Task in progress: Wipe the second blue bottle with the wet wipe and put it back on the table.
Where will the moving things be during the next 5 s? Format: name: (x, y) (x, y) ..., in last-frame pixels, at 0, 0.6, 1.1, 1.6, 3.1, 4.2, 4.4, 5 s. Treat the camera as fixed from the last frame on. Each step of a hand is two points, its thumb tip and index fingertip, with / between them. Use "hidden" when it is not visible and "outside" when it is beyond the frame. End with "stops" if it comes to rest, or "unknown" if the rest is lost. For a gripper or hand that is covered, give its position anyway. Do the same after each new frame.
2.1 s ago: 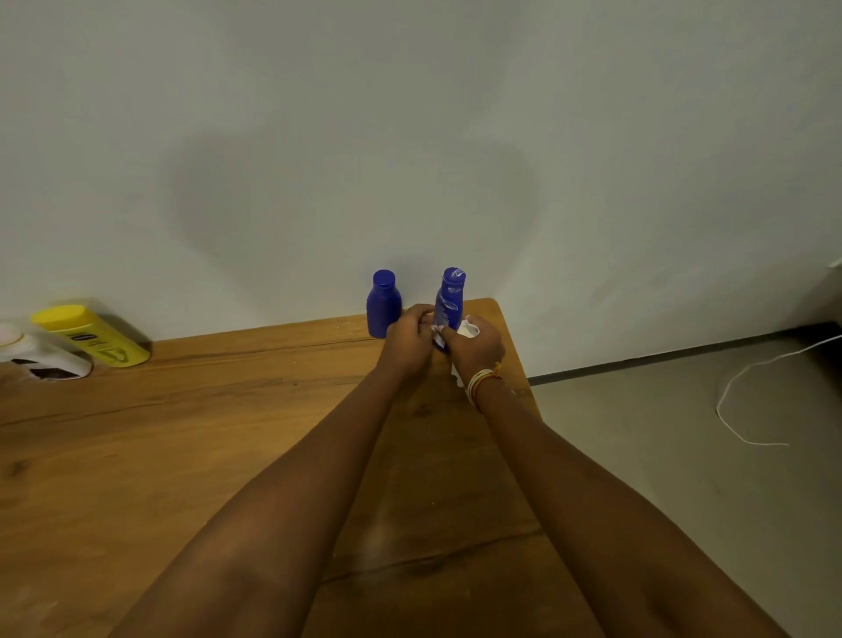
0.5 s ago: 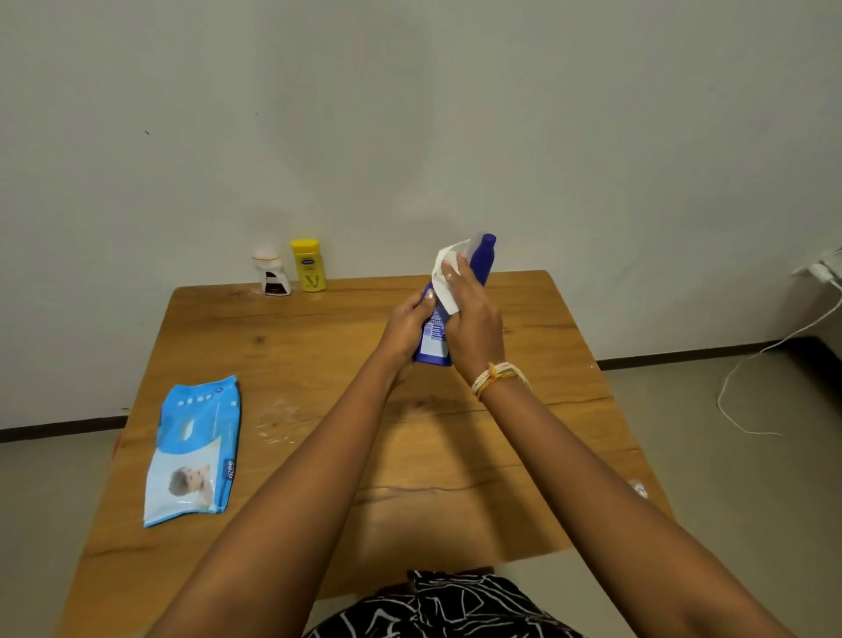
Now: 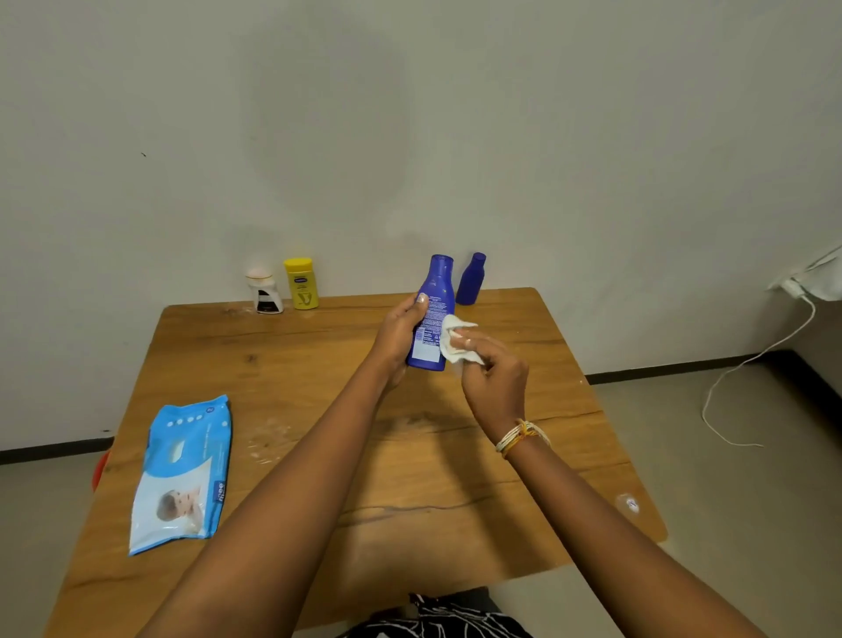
blue Nivea lotion bottle: (433, 313) (423, 312) (412, 304) (414, 303) (398, 311) (396, 293) (399, 294) (411, 297)
white wet wipe: (457, 339) (437, 314) (427, 301) (414, 247) (399, 243) (406, 282) (418, 323) (422, 293)
left hand: (428, 300)/(439, 302) (417, 298)/(428, 300) (419, 278)/(429, 292) (401, 279)/(429, 285) (385, 285)/(416, 302) (382, 271)/(405, 278) (384, 273)/(402, 282) (381, 278)/(425, 287)
right hand: (466, 352)/(460, 332) (442, 337)/(441, 313) (430, 321)/(425, 284) (427, 281)/(414, 249) (423, 265)/(401, 237) (419, 322)/(400, 294) (423, 362)/(410, 342) (428, 337)/(406, 307)

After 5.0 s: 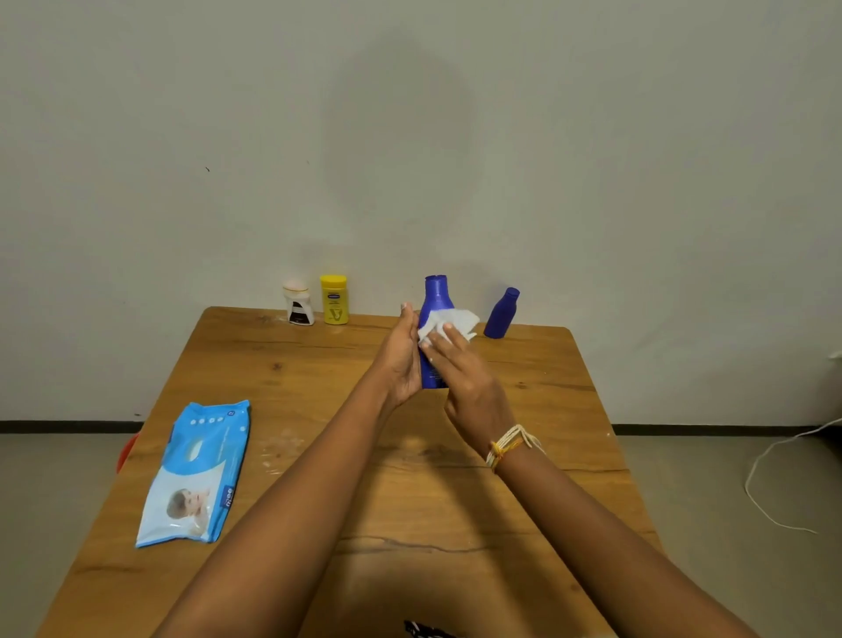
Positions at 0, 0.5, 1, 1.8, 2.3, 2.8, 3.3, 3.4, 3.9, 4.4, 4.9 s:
blue Nivea lotion bottle: (437, 329) (449, 334) (432, 326) (417, 316) (435, 339) (435, 337) (448, 340) (449, 339) (446, 342) (460, 339) (445, 339)
white wet wipe: (449, 326) (492, 331) (450, 334) (429, 346) (482, 313) (455, 297) (493, 317) (486, 307) (466, 314) (499, 308) (485, 314)
left hand: (410, 306)/(453, 320) (437, 314)/(452, 319) (442, 304)/(444, 315) (418, 292)/(433, 301) (450, 348)/(451, 309) (453, 343)/(447, 310) (471, 340)/(451, 316) (470, 337)/(452, 312) (466, 333)/(450, 309) (480, 342)/(459, 311) (466, 348)/(446, 315)
right hand: (449, 372)/(431, 339) (510, 354)/(493, 331) (453, 370)/(446, 329) (443, 386)/(425, 350) (510, 319)/(495, 286) (457, 339)/(446, 291) (494, 307)/(497, 307) (481, 304)/(487, 299) (464, 312)/(477, 288) (511, 296)/(510, 297) (487, 300)/(491, 301)

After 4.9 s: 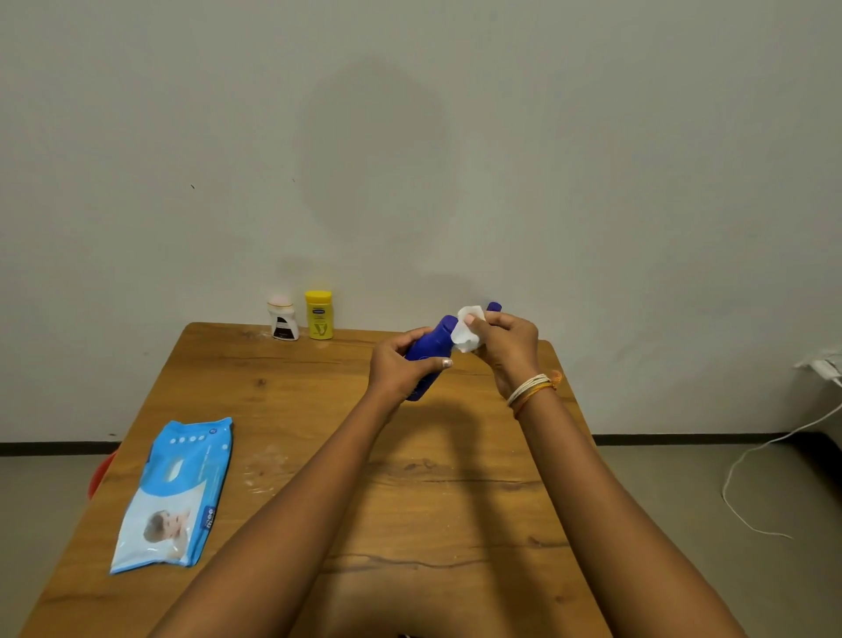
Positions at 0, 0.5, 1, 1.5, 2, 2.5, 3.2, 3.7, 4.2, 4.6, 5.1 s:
blue Nivea lotion bottle: (429, 354) (427, 344) (421, 353) (414, 347) (406, 346) (404, 323) (388, 333) (398, 319) (400, 325) (402, 323) (417, 330)
white wet wipe: (467, 329) (477, 324) (459, 339) (423, 330) (430, 340) (421, 363) (400, 381) (415, 376) (421, 394) (421, 380) (464, 343)
left hand: (450, 362)/(429, 331) (448, 359)/(429, 326) (441, 369)/(433, 335) (409, 315)/(436, 328) (400, 311)/(438, 318) (388, 301)/(413, 298) (382, 296)/(406, 307) (387, 279)/(400, 288) (386, 286)/(402, 293) (394, 283)/(407, 291) (409, 286)/(432, 291)
right hand: (469, 316)/(473, 317) (480, 311)/(485, 310) (453, 328)/(457, 328) (421, 322)/(420, 305) (441, 348)/(426, 323) (423, 399)/(412, 376) (415, 399)/(397, 365) (428, 350)/(424, 345) (425, 381)/(427, 377) (419, 355)/(408, 361) (472, 327)/(470, 330)

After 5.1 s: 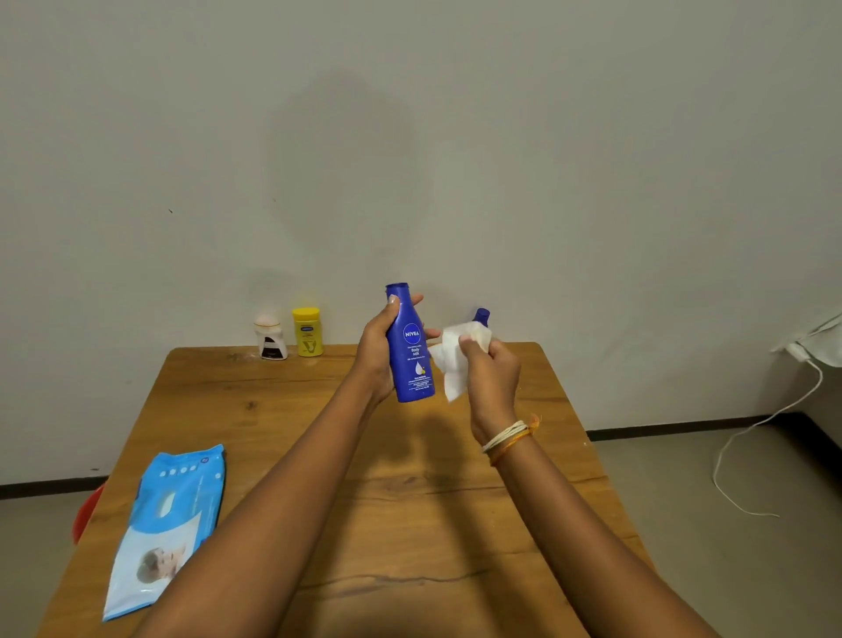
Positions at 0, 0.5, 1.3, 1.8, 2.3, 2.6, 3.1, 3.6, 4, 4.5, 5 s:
blue Nivea lotion bottle: (409, 343) (415, 332) (417, 350) (434, 353) (501, 348) (524, 330) (506, 331) stops
white wet wipe: (458, 354) (423, 348) (421, 394) (454, 377) (519, 365) (541, 347) (519, 346) (513, 349) (514, 352) (526, 373) (499, 396)
left hand: (399, 301)/(422, 304) (400, 300)/(433, 305) (404, 308)/(430, 315) (422, 310)/(439, 317) (494, 312)/(509, 316) (513, 321)/(519, 320) (498, 343)/(492, 330) (498, 351)/(489, 332) (500, 349)/(487, 333) (514, 357)/(506, 351) (481, 384)/(487, 378)
right hand: (465, 338)/(463, 341) (419, 377)/(403, 348) (421, 423)/(418, 399) (456, 396)/(453, 375) (498, 357)/(505, 349) (525, 338)/(529, 332) (509, 339)/(510, 333) (504, 344)/(505, 336) (504, 347)/(510, 338) (526, 359)/(531, 354) (495, 382)/(497, 376)

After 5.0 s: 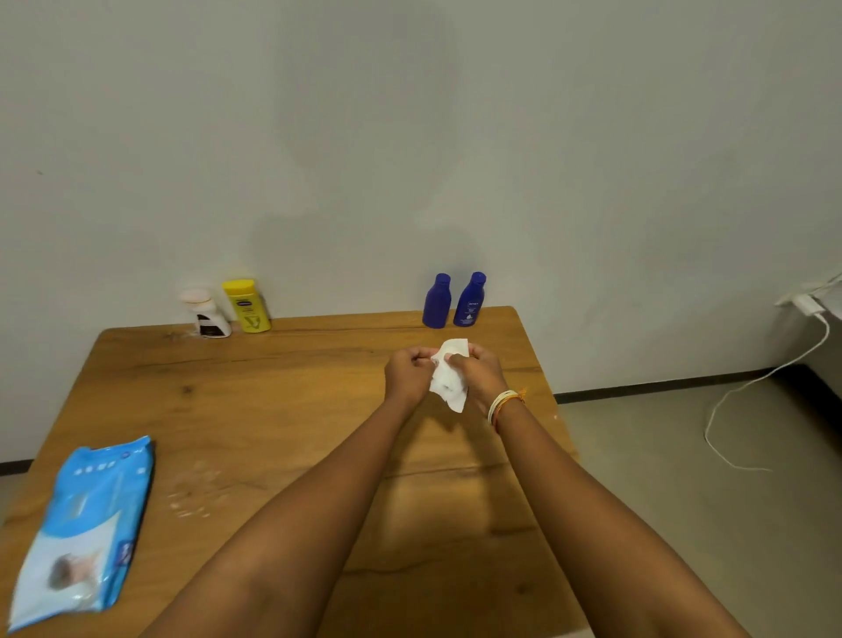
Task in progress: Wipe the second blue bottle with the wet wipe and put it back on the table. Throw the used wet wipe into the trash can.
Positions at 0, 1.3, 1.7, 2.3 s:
white wet wipe: (450, 374) outside outside outside
left hand: (429, 361)/(437, 354) outside outside outside
right hand: (445, 358)/(450, 351) outside outside outside/(9, 487)

